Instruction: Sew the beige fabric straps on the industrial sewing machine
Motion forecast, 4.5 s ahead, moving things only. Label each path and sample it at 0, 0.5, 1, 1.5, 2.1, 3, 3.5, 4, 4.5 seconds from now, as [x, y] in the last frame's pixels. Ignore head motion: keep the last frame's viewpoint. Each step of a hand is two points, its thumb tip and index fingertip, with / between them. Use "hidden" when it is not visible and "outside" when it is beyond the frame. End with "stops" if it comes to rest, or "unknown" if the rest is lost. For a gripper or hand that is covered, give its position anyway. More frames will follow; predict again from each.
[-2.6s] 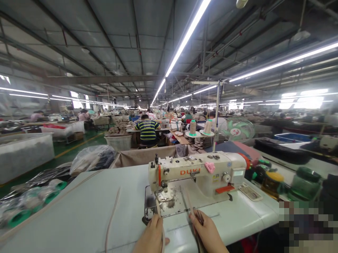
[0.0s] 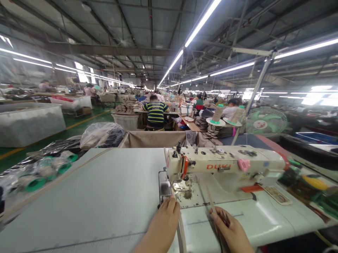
beige fabric strap: [181, 223] [183, 232] [180, 214] [173, 195] hidden hidden hidden hidden hidden
beige fabric strap: [217, 223] [219, 233] [217, 229] [217, 228] [214, 230] [178, 220] [178, 214] [177, 211] [176, 203]
dark thread snips: [224, 218] [223, 218] [223, 217] [222, 217] [221, 231] hidden hidden hidden [183, 213]
left hand: [169, 213]/[179, 204] [170, 212]/[178, 205] [172, 211]/[177, 206] [171, 211]/[177, 207] [163, 206]/[173, 196] [169, 176]/[168, 168] unknown
right hand: [212, 211]/[209, 212] [211, 212]/[210, 213] [210, 211]/[210, 213] [210, 211]/[210, 213] [210, 224]/[207, 223] [181, 230]/[176, 212] [180, 219]/[175, 207] [179, 216]/[175, 204] [176, 211]/[175, 212]

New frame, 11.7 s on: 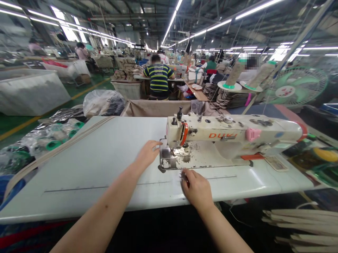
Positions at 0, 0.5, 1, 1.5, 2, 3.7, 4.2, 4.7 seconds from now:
beige fabric strap: hidden [167, 135] [160, 134] [157, 137] [156, 140] hidden hidden [136, 201]
dark thread snips: [184, 178] [184, 178] [184, 178] [184, 178] [185, 178] hidden hidden outside
left hand: [158, 147]/[162, 144] [167, 145]/[171, 143] [166, 151]/[167, 151] [166, 156]/[169, 157] [172, 163]/[172, 162] unknown

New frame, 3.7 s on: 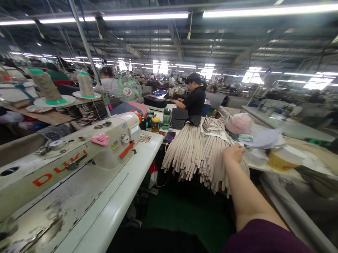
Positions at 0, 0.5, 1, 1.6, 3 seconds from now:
beige fabric strap: hidden hidden [158, 191] outside outside
dark thread snips: hidden hidden [170, 178] [131, 214] hidden
right hand: [229, 149]/[234, 145] [229, 150]/[228, 150] [163, 188]/[161, 187] [123, 221]/[125, 218] [106, 225]/[127, 216]

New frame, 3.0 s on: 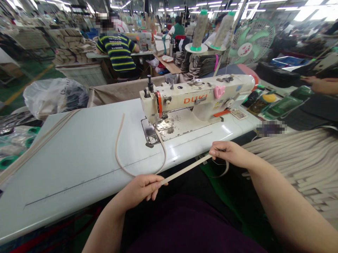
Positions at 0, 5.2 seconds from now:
left hand: [162, 183]/[166, 185] outside
right hand: [209, 152]/[215, 160] [152, 163]/[141, 161]

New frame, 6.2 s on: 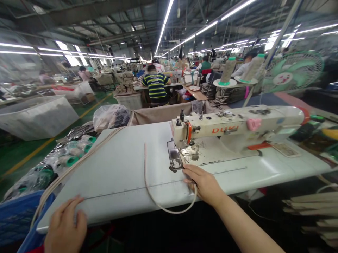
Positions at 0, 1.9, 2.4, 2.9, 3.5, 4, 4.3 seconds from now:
beige fabric strap: [172, 212] hidden hidden [188, 183] [184, 166] [183, 161] [182, 162]
beige fabric strap: hidden hidden hidden hidden hidden [337, 220] [304, 217]
dark thread snips: hidden hidden hidden hidden outside [306, 225] [295, 223]

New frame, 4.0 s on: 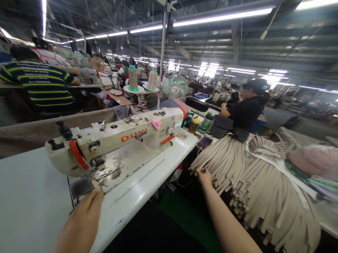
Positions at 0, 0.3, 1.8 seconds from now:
beige fabric strap: [97, 186] [96, 187] [86, 176]
beige fabric strap: [203, 165] [194, 173] hidden
left hand: [97, 210]/[108, 190] [92, 207]/[103, 191] [83, 191]/[87, 180]
right hand: [197, 168]/[197, 171] [185, 173]/[188, 178] unknown

